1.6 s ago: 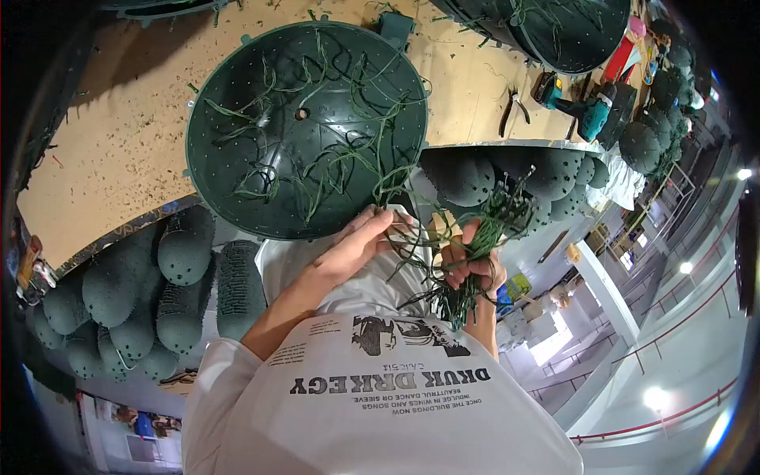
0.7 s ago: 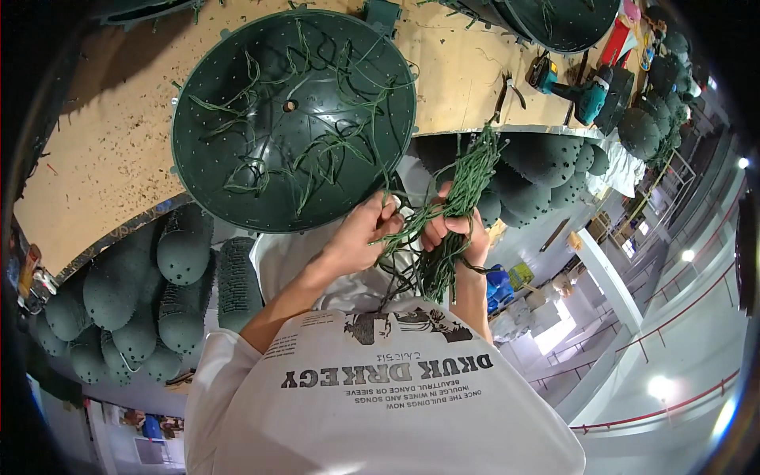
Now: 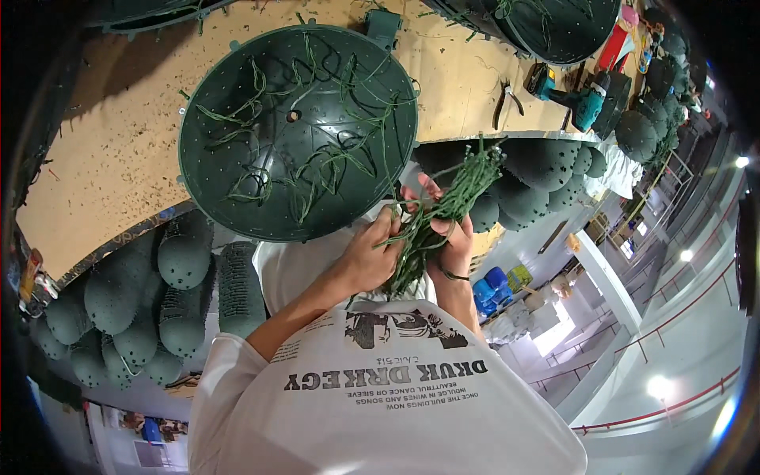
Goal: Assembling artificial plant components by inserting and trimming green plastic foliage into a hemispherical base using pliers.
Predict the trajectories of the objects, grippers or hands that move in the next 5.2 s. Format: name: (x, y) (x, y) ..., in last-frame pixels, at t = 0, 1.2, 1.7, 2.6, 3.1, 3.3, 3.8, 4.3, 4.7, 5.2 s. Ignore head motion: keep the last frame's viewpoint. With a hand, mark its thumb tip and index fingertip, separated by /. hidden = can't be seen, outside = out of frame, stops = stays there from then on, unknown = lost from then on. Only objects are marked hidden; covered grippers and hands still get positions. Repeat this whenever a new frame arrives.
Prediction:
bundle of green plastic foliage strands: (442, 217) (442, 198) (433, 196) (467, 184) (463, 182) (460, 183) (455, 187) (439, 185) (423, 180) (421, 178)
left hand: (401, 242)/(404, 218) (444, 270)/(417, 221) (406, 252)/(415, 216) (397, 251)/(374, 208) (404, 210)/(399, 205) (405, 242)/(405, 225) (394, 248)/(402, 219) (399, 180)/(404, 168) (393, 163)/(393, 160) (358, 128)/(358, 104)
right hand: (435, 220)/(436, 186) (433, 207)/(431, 189) (429, 198)/(414, 181) (457, 169)/(464, 157) (451, 171)/(443, 157) (447, 179)/(438, 163) (442, 202)/(433, 177) (420, 206)/(414, 166) (398, 224)/(397, 155) (403, 220)/(402, 185)

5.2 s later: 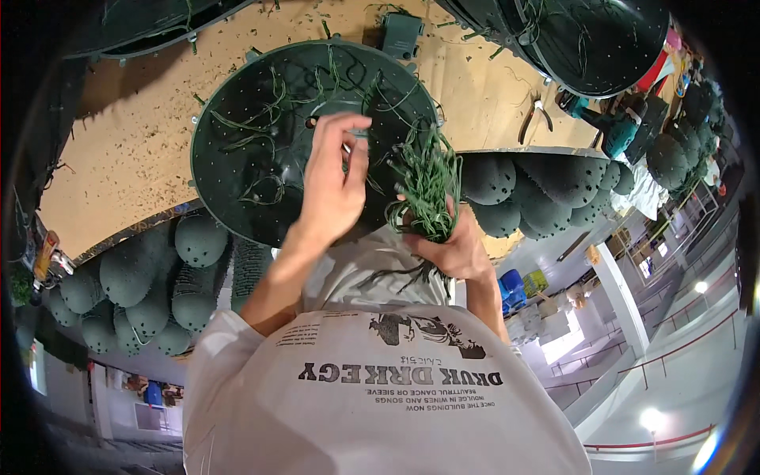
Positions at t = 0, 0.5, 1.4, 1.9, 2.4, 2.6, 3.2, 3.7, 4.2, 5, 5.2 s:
bundle of green plastic foliage strands: (430, 202) (415, 199) (397, 177) (371, 159) (376, 138) (378, 136) (373, 133) (363, 115) (358, 108) (353, 111) (347, 105)
left hand: (368, 147)/(370, 122) (378, 128)/(380, 119) (363, 124)/(358, 115) (367, 133)/(363, 109) (352, 132)/(346, 109) (345, 135)/(343, 108) (337, 114)/(347, 98) (352, 109)/(354, 96) (347, 116)/(353, 106) (356, 119)/(343, 101) (349, 107)/(346, 103)
right hand: (407, 243)/(410, 208) (432, 221)/(434, 196) (392, 196)/(411, 184) (358, 152)/(355, 160) (365, 143)/(359, 125) (362, 146)/(358, 130) (365, 132)/(369, 115) (363, 110)/(358, 93) (348, 106)/(358, 86) (354, 123)/(354, 103) (352, 118)/(345, 101)

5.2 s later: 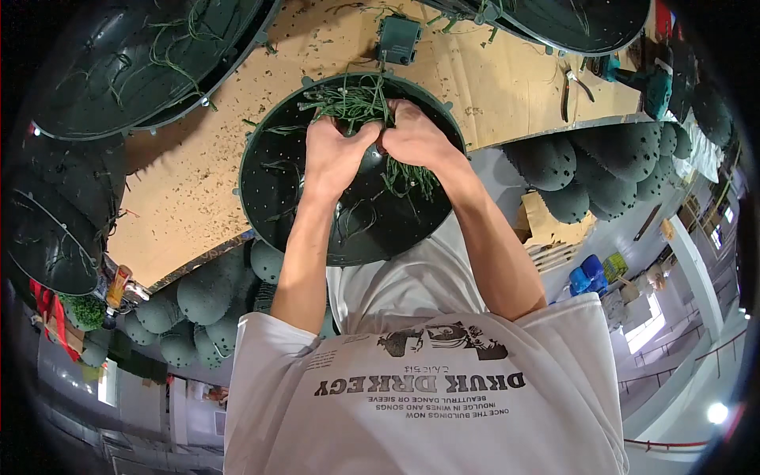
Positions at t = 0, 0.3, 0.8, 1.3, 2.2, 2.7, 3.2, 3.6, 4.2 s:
bundle of green plastic foliage strands: (375, 120) (364, 126) (366, 129) (343, 129) (395, 171) (360, 122) (344, 119) (340, 112) (322, 137)
small green plastic box: (398, 39) (398, 39) (398, 39) (398, 39) (333, 48) (256, 117) stops
left hand: (376, 123)/(373, 119) (370, 125)/(356, 105) (372, 129)/(364, 101) (358, 121)/(352, 103) (392, 104)/(375, 76) (369, 102)/(370, 100) (354, 107)/(360, 99) (352, 114)/(331, 107) (326, 135)/(308, 116)
right hand: (384, 131)/(376, 115) (370, 134)/(365, 120) (370, 145)/(364, 125) (387, 148)/(384, 105) (268, 142)/(263, 135) (350, 111)/(354, 95) (361, 100)/(366, 96) (366, 105)/(377, 100) (350, 112)/(367, 115)

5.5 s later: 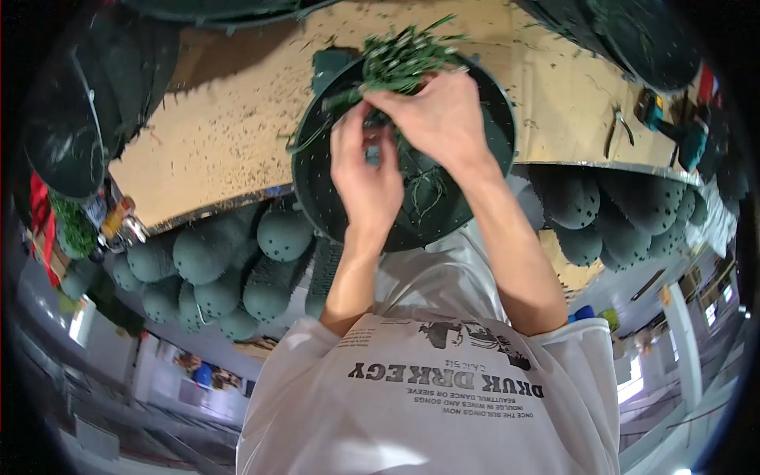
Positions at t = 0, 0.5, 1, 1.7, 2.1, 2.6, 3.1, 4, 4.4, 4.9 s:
dark green perforated hemispherical base: (404, 151) (390, 150) (385, 150) (377, 150) (380, 143) (383, 143) (390, 149) (385, 156) (384, 154) (377, 150)
bundle of green plastic foliage strands: (410, 71) (414, 60) (405, 52) (375, 56) (327, 72) (317, 74) (314, 103) (292, 115) (301, 120) (281, 124)
left hand: (382, 131)/(365, 104) (394, 102)/(376, 98) (409, 99)/(381, 89) (376, 84)/(343, 69) (357, 76)/(341, 74) (349, 73)/(330, 80) (342, 91)/(323, 94) (313, 104)/(298, 101) (313, 109)/(298, 102) (307, 105)/(280, 101)
right hand: (374, 94)/(389, 84) (380, 79)/(392, 71) (376, 70)/(393, 62) (358, 85)/(401, 77) (384, 82)/(374, 68) (366, 76)/(366, 65) (364, 84)/(369, 68) (347, 101)/(357, 95) (345, 97)/(353, 94) (332, 95)/(342, 95)

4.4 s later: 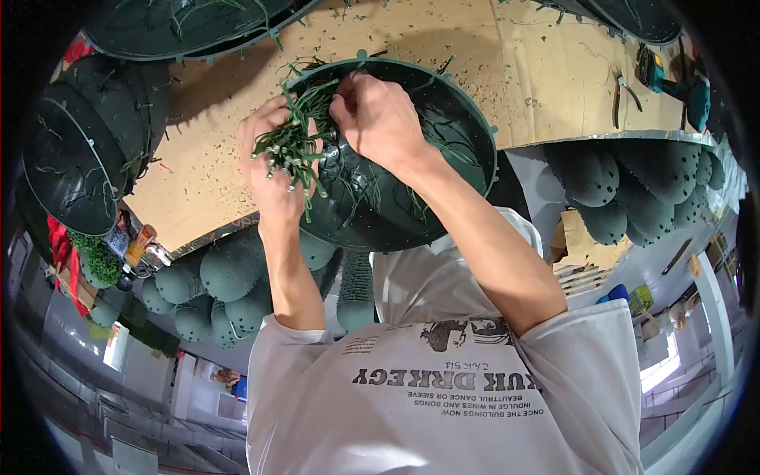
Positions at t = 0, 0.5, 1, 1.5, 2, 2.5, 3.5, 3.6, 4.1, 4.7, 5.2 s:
dark green perforated hemispherical base: (385, 154) (378, 152) (380, 154) (370, 157) (370, 156) (370, 157) (362, 155) (362, 156) (351, 156) (350, 153) (343, 150)
bundle of green plastic foliage strands: (297, 133) (278, 141) (290, 140) (259, 143) (276, 130) (284, 140) (274, 141) (259, 134) (220, 119) (212, 149) (337, 100)
left hand: (307, 121)/(291, 116) (300, 118)/(273, 118) (298, 124)/(274, 119) (265, 118)/(277, 130) (295, 143)/(259, 112) (288, 146)/(256, 128) (265, 146)/(257, 109) (264, 142)/(250, 104) (228, 111)/(228, 101) (203, 109)/(215, 112) (299, 59)/(312, 58)
right hand: (338, 104)/(346, 100) (325, 104)/(335, 102) (323, 115)/(332, 111) (316, 124)/(320, 111) (313, 126)/(316, 109) (315, 119)/(331, 122) (311, 118)/(320, 120) (311, 120)/(320, 121) (303, 117)/(309, 116) (305, 120)/(312, 116) (328, 104)/(329, 71)

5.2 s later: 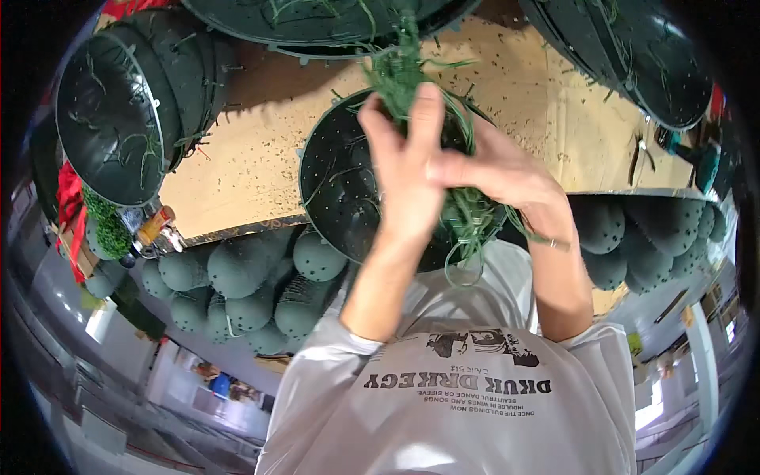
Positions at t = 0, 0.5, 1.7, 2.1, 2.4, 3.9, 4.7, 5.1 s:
dark green perforated hemispherical base: (401, 176) (401, 176) (454, 161) stops
bundle of green plastic foliage strands: (437, 142) (470, 120) (584, 127) (570, 107) (580, 153) stops
left hand: (402, 92)/(398, 89) (336, 231)/(300, 221) (358, 166)/(347, 150) (352, 188)/(333, 170) (365, 262)/(361, 254) (432, 169)/(427, 154) (477, 196)/(486, 187) (445, 189)/(450, 180)
right hand: (434, 146)/(415, 107) (471, 154)/(456, 99) (578, 149)/(580, 127) (567, 129)/(577, 111) (604, 167)/(607, 144) (513, 182)/(519, 187) (512, 135)/(526, 133) (506, 155)/(529, 146)

